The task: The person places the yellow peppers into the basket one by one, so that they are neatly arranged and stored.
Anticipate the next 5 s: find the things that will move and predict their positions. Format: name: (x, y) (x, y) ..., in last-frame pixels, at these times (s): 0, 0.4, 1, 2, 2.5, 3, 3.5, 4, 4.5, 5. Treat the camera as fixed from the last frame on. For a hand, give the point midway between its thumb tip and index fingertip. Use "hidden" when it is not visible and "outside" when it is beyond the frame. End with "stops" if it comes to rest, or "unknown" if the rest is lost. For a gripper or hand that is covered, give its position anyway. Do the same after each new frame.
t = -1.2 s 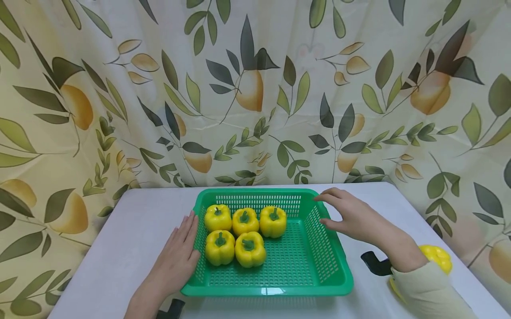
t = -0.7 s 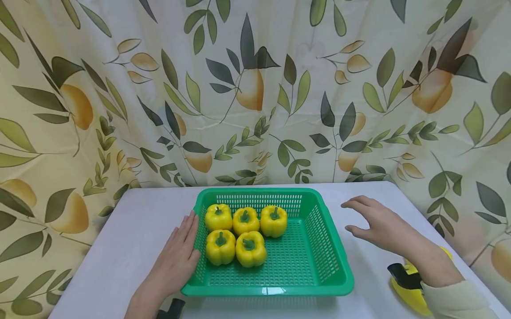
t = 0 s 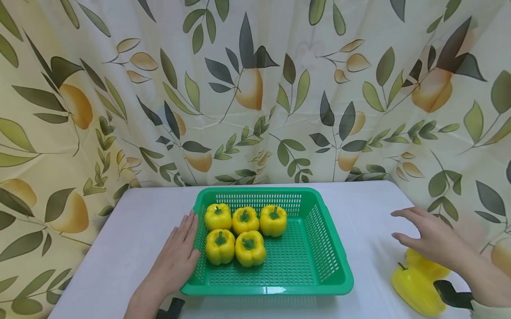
yellow bell pepper: (425, 264) (425, 264) (427, 260) (424, 249) (421, 250) (413, 247) (409, 243) (404, 241) (393, 235) (387, 233)
right hand: (399, 228) (416, 236) (430, 254) (424, 246) (426, 246) (419, 240) (415, 238) (417, 236) (402, 230) (394, 229)

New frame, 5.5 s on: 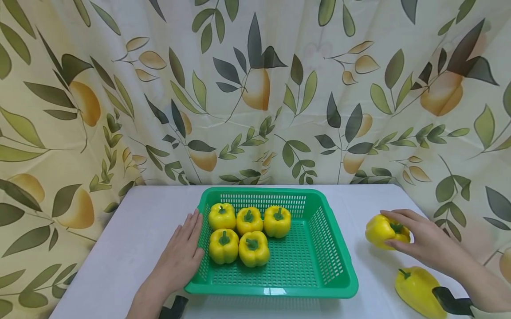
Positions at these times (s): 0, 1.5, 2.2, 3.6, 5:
yellow bell pepper: (387, 232) (351, 218) (328, 220) (290, 233) (281, 250)
right hand: (391, 229) (353, 218) (331, 221) (296, 234) (285, 250)

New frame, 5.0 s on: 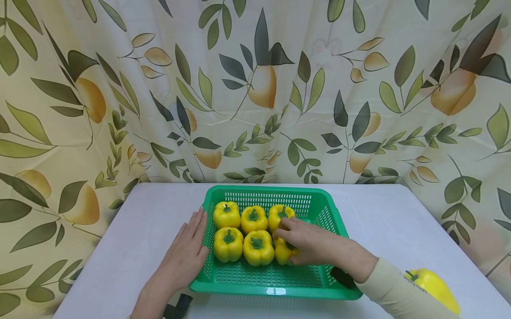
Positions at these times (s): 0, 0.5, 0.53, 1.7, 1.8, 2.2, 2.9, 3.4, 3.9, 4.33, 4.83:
yellow bell pepper: (433, 289) (433, 289) (433, 289) (433, 289) (433, 289) (433, 289) (433, 289) (433, 289) (444, 306) (433, 293) (430, 282)
right hand: (290, 250) (290, 249) (290, 249) (339, 233) (344, 233) (367, 238) (394, 257) (404, 270) (409, 282) (406, 271) (407, 267)

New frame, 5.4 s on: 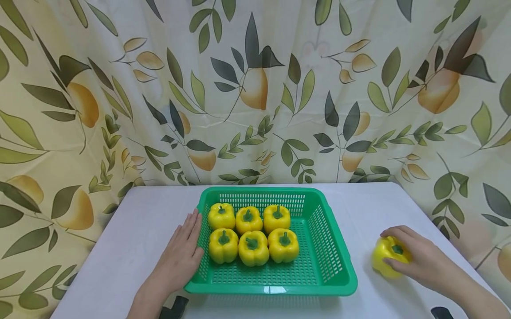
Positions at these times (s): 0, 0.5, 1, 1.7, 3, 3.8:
yellow bell pepper: (391, 257) (384, 246) (373, 232) (348, 212) (312, 220) (308, 223)
right hand: (388, 250) (382, 239) (374, 227) (351, 212) (315, 222) (309, 223)

